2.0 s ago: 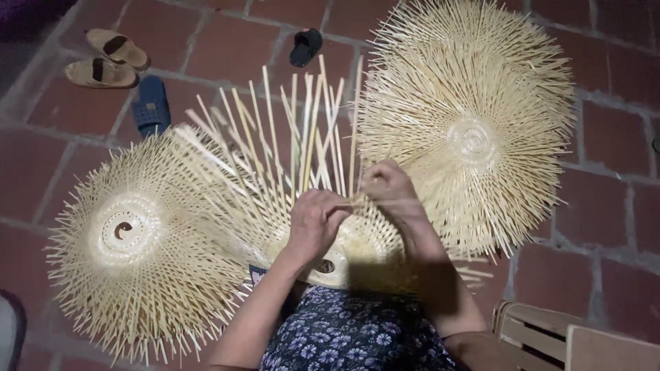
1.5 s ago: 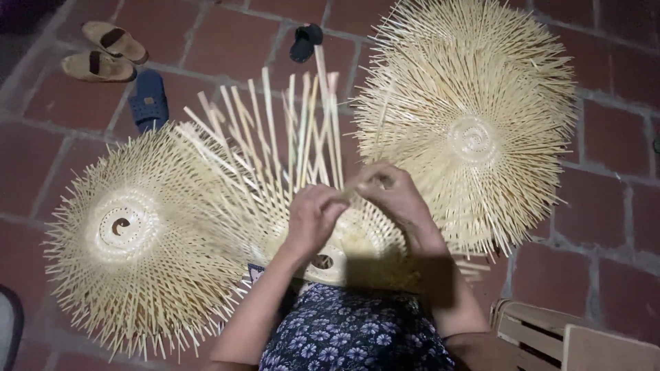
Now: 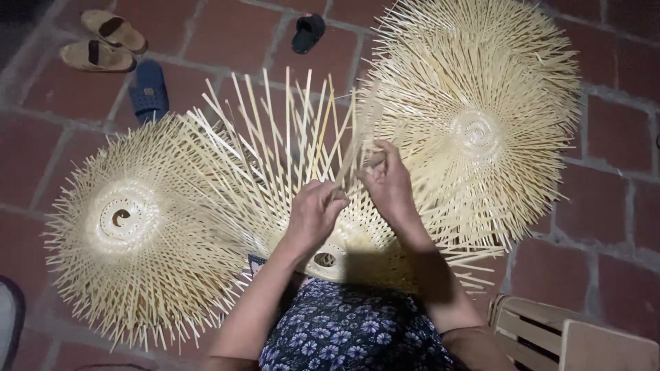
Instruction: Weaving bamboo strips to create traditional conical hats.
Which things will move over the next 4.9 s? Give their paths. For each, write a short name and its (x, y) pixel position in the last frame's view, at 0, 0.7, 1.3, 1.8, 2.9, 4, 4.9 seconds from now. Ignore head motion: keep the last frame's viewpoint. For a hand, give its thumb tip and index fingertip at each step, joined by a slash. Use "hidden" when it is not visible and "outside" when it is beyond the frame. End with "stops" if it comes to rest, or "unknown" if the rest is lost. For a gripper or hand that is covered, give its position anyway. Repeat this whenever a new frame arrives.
right hand: (361, 170)/(364, 154) (348, 176)/(355, 170) (353, 181)/(359, 176) (357, 174)/(357, 172) (358, 174)/(362, 147) (357, 174)/(363, 160) (347, 181)/(352, 175)

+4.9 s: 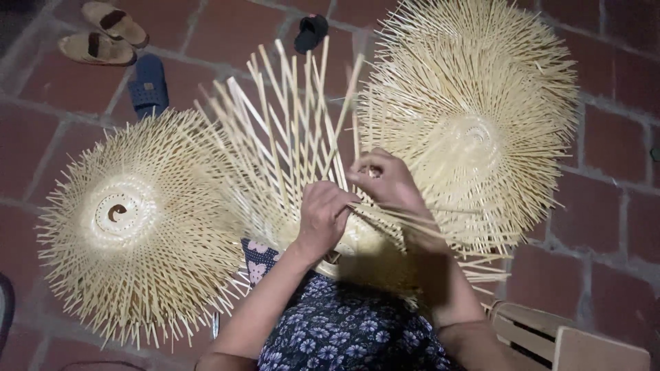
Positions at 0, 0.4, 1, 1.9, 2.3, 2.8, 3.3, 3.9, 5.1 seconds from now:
left hand: (356, 198)/(356, 199) (354, 199)/(348, 198) (351, 195)/(350, 192) (344, 195)/(327, 181) (355, 201)/(350, 198) (353, 198)/(346, 181) (356, 198)/(355, 193) (354, 194)/(350, 188) (355, 198)/(351, 198)
right hand: (354, 180)/(359, 174) (369, 167)/(371, 154) (351, 180)/(355, 176) (367, 167)/(363, 159) (358, 183)/(356, 173) (373, 186)/(368, 181) (367, 172)/(365, 169) (362, 183)/(363, 177) (364, 169)/(372, 165)

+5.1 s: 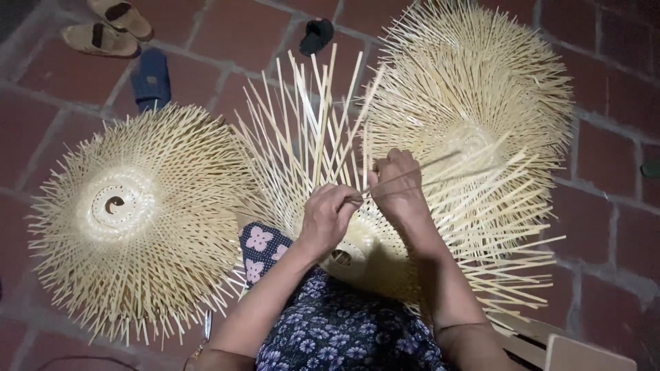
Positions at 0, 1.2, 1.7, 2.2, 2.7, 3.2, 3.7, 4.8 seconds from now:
partly woven bamboo hat with long loose strips: (355, 229) (356, 220) (363, 207) (347, 227) (352, 230) (349, 229) stops
left hand: (359, 200)/(355, 200) (337, 172)/(323, 158) (344, 170)/(332, 166) (352, 197)/(345, 186) (365, 204)/(355, 202) (355, 201)/(351, 197) (347, 196)/(347, 190) (356, 197)/(349, 196)
right hand: (368, 173)/(377, 170) (371, 159)/(364, 161) (382, 136)/(377, 143) (370, 167)/(372, 159) (370, 166)/(369, 162) (356, 180)/(358, 172) (361, 161)/(368, 140) (365, 165)/(372, 138)

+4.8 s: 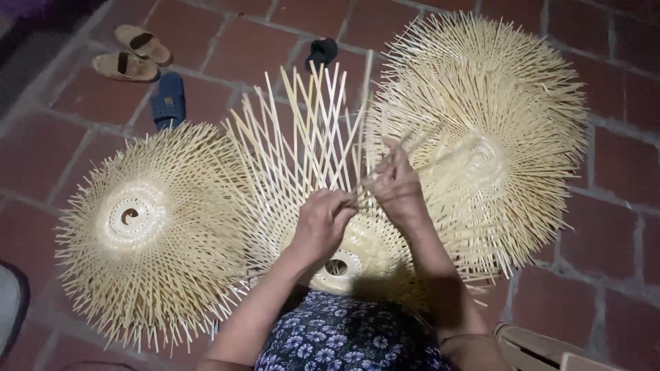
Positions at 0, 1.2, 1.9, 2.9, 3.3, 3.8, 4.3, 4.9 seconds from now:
left hand: (357, 210)/(351, 209) (343, 192)/(326, 167) (352, 199)/(331, 192) (367, 211)/(365, 194) (359, 213)/(361, 209) (361, 206)/(364, 206) (363, 209)/(364, 205) (365, 212)/(364, 206)
right hand: (366, 178)/(371, 152) (374, 179)/(383, 155) (372, 178)/(373, 179) (383, 179)/(380, 176) (368, 192)/(369, 186) (375, 182)/(381, 156) (357, 192)/(363, 181) (369, 190)/(369, 183)

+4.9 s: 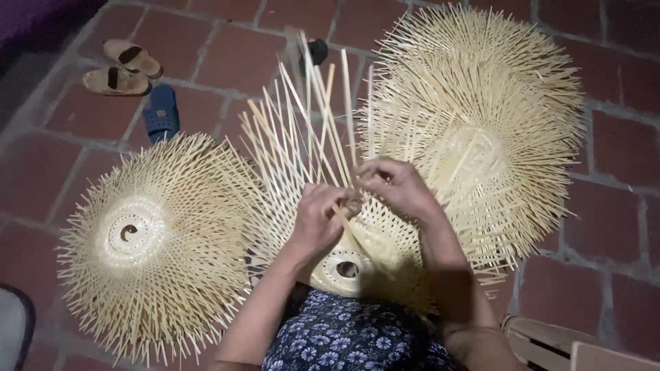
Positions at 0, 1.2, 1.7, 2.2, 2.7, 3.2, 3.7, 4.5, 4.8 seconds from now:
left hand: (359, 207)/(357, 201) (366, 208)/(366, 203) (362, 202)/(354, 194) (364, 199)/(366, 196) (358, 194)/(360, 191) (341, 182)/(342, 161) (343, 184)/(346, 168) (348, 192)/(347, 185) (353, 194)/(354, 186)
right hand: (361, 185)/(360, 178) (359, 184)/(360, 172) (366, 176)/(362, 169) (369, 170)/(371, 174) (355, 186)/(359, 180) (361, 184)/(357, 180) (359, 175)/(355, 171) (357, 167)/(356, 160) (352, 173)/(350, 171)

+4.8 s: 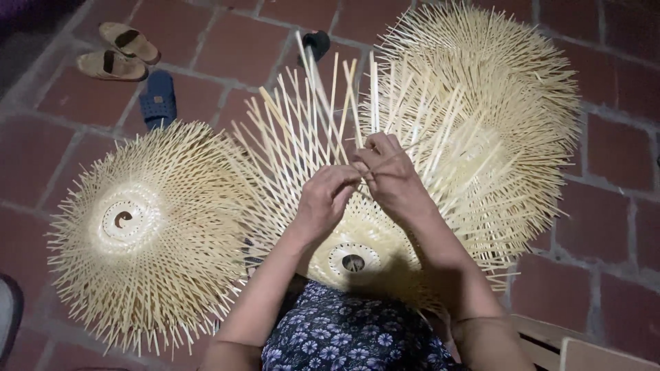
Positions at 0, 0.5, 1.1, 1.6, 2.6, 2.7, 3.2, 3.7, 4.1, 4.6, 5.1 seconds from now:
left hand: (356, 185)/(357, 177) (352, 178)/(351, 176) (354, 181)/(356, 179) (353, 183)/(355, 181) (334, 159)/(328, 126) (339, 159)/(332, 125) (339, 172)/(330, 142) (341, 170)/(336, 163) (350, 170)/(350, 164) (347, 173)/(351, 155) (357, 172)/(354, 148)
right hand: (355, 163)/(354, 162) (365, 169)/(366, 168) (356, 168)/(358, 153) (357, 165)/(363, 134) (357, 166)/(358, 162) (355, 169)/(356, 162) (360, 163)/(361, 164) (356, 162)/(356, 162) (357, 158)/(359, 154) (363, 158)/(361, 157) (367, 162)/(366, 157)

